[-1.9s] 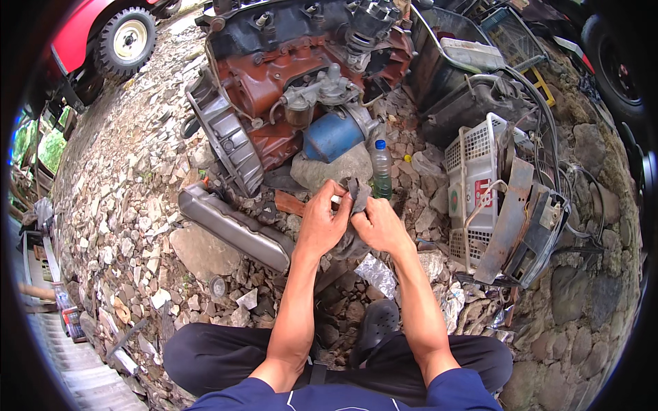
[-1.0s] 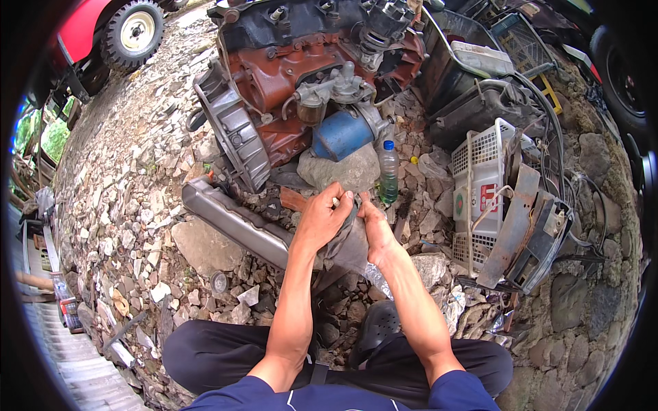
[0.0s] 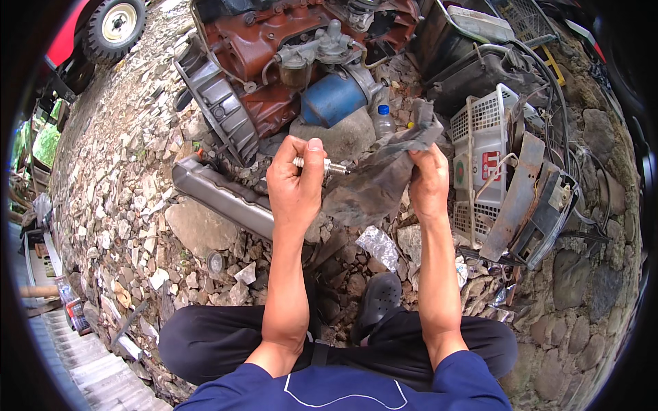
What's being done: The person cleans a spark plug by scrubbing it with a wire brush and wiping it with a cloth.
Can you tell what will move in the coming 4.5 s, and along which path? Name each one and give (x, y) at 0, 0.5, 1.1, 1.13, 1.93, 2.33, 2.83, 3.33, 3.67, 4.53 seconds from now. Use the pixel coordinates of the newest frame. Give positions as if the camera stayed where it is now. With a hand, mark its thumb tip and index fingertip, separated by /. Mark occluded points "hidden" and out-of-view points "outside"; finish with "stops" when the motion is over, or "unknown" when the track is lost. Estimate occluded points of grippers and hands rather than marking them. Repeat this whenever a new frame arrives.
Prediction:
white and metal spark plug: (322, 165) (307, 170) (299, 163) (308, 162) (315, 168) (322, 167) (349, 155) (348, 150) (343, 151) hidden
dirty grey cloth: (382, 173) (334, 182) (330, 182) (343, 170) (342, 193) (344, 207) (355, 198) (357, 193) (392, 171) (379, 156)
left hand: (316, 141)/(317, 160) (325, 146)/(323, 164) (302, 140)/(305, 162) (301, 139)/(305, 163) (328, 143)/(325, 169) (331, 147)/(328, 169) (342, 144)/(344, 143) (355, 156)/(361, 143) (333, 151)/(355, 137) (274, 145)/(342, 139)
right hand: (413, 150)/(401, 142) (345, 183)/(342, 155) (342, 182)/(338, 166) (354, 172)/(350, 158) (339, 179)/(350, 169) (346, 173)/(350, 175) (386, 150)/(362, 171) (382, 157)/(374, 163) (459, 163)/(431, 145) (407, 151)/(398, 139)

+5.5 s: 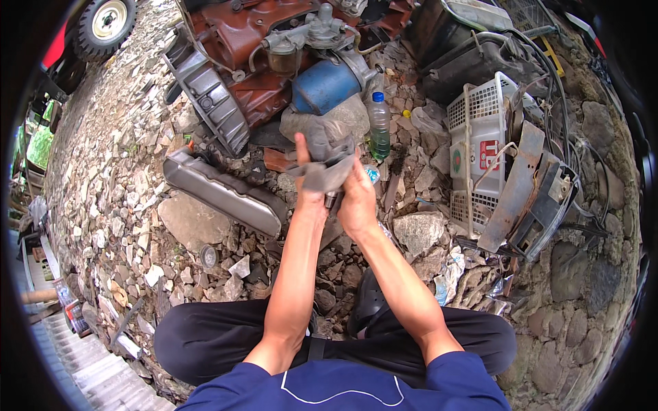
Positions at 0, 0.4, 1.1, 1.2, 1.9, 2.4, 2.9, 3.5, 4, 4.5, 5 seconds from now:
white and metal spark plug: hidden (398, 161) (345, 147) (349, 137) (327, 169) (349, 143) (342, 147) (351, 157) (350, 141) (348, 144) (343, 149)
dirty grey cloth: (327, 164) (391, 152) (371, 160) (387, 152) (359, 168) (411, 152) (361, 168) (361, 179) (357, 172) (358, 179) (378, 165)
left hand: (317, 138)/(326, 131) (369, 152)/(368, 149) (360, 151)/(355, 141) (344, 144)/(342, 132) (347, 169)/(345, 139) (346, 156)/(340, 134) (341, 165)/(349, 134) (335, 176)/(353, 143) (320, 129)/(319, 119) (347, 151)/(348, 128) (344, 157)/(342, 132)
right hand: (353, 156)/(340, 142) (416, 131)/(400, 120) (399, 126)/(387, 128) (421, 122)/(407, 120) (376, 143)/(371, 141) (453, 125)/(439, 115) (380, 155)/(376, 138) (379, 162)/(382, 157) (380, 155)/(379, 150) (373, 168)/(376, 152) (399, 144)/(398, 138)

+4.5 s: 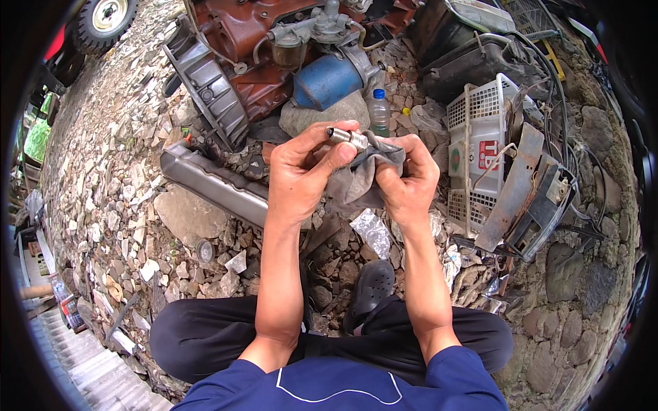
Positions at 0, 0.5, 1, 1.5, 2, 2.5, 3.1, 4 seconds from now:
white and metal spark plug: (352, 139) (346, 144) (337, 136) (349, 147) (334, 150) (337, 136) (344, 143) (332, 146)
dirty grey cloth: (360, 175) (381, 161) (384, 154) (365, 174) (363, 186) (410, 145) (360, 168) (354, 183)
left hand: (351, 146)/(352, 123) (348, 152)/(346, 127) (336, 142)/(335, 118) (346, 155)/(352, 132) (346, 159)/(346, 138) (328, 135)/(331, 119) (340, 156)/(349, 127) (341, 151)/(341, 138)
right hand: (375, 164)/(379, 148) (402, 141)/(401, 135) (417, 139)/(403, 121) (379, 159)/(378, 150) (377, 144)/(375, 149) (450, 133)/(427, 114) (369, 162)/(375, 147) (367, 156)/(371, 155)

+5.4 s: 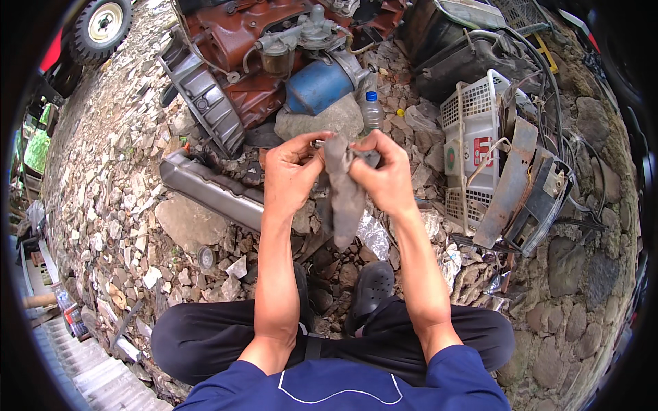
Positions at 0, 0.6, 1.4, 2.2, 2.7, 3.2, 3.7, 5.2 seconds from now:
white and metal spark plug: (320, 144) (330, 141) (349, 143) (328, 132) (335, 156) (340, 160) (341, 164) (334, 158)
dirty grey cloth: (344, 187) (387, 153) (364, 157) (391, 146) (352, 133) (358, 149) (360, 166) (350, 160)
left hand: (329, 154)/(330, 138) (323, 148)/(315, 120) (346, 151)/(338, 130) (317, 130)/(329, 114) (340, 143)/(341, 152) (351, 153)/(346, 154) (355, 159)/(349, 156) (342, 163)/(335, 152)
right hand: (351, 155)/(357, 156) (431, 122)/(418, 114) (380, 124)/(362, 120) (432, 122)/(402, 111) (352, 147)/(362, 135) (355, 141)/(358, 138) (359, 144)/(353, 147) (359, 143)/(359, 132)

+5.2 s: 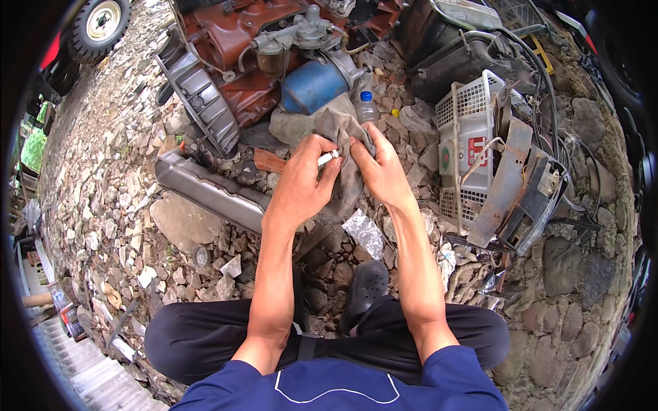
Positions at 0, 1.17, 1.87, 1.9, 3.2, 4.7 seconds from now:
white and metal spark plug: (329, 157) (316, 158) (330, 149) (331, 150) (351, 126) (370, 86)
dirty grey cloth: (344, 159) (335, 169) (405, 137) (402, 137) (371, 161) (406, 50)
left hand: (336, 162)/(330, 151) (331, 160)/(324, 151) (336, 155)/(328, 143) (338, 156)/(329, 143) (356, 130)/(352, 116) (384, 74)/(372, 81)
right hand: (353, 142)/(354, 132) (336, 140)/(345, 140) (464, 124)/(436, 104) (456, 123)/(426, 104) (369, 114)/(357, 110) (384, 79)/(371, 89)

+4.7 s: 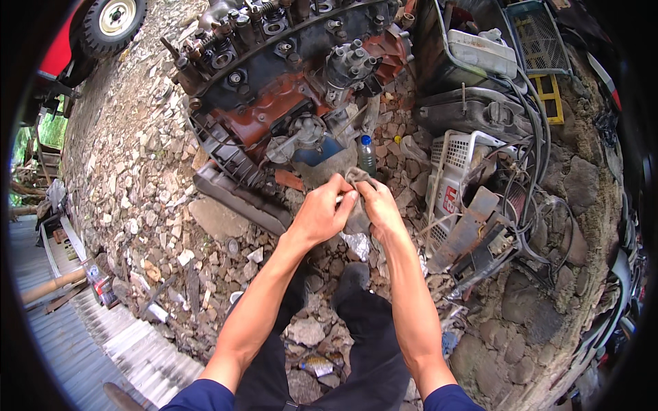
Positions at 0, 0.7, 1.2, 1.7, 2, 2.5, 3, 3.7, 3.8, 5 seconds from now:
white and metal spark plug: (341, 197) (367, 210) (367, 233) (372, 217) (375, 214) (327, 222) (352, 185) (399, 113) (399, 113) (359, 161)
dirty grey cloth: (356, 201) (388, 211) (391, 230) (398, 231) (449, 220) (379, 227) (367, 200) (360, 209) stops
plastic bottle with blue cap: (367, 157) (367, 157) (367, 157) (367, 157) (367, 157) (367, 157) (367, 157) hidden hidden (376, 180)
left hand: (352, 190)/(345, 190) (379, 212)/(375, 205) (383, 223)/(365, 248) (359, 198)/(363, 246) (341, 193)/(350, 246) (307, 211)/(324, 230) (347, 175)/(349, 181) (396, 110)/(399, 110) (398, 109)/(401, 110) (357, 158)/(364, 157)
right hand: (358, 180)/(352, 177) (400, 190)/(390, 188) (401, 203)/(390, 205) (417, 241)/(422, 218) (495, 216)/(465, 193) (388, 228)/(389, 222) (382, 186)/(376, 195) (365, 139)/(382, 140) (368, 139)/(386, 141) (375, 194)/(392, 175)

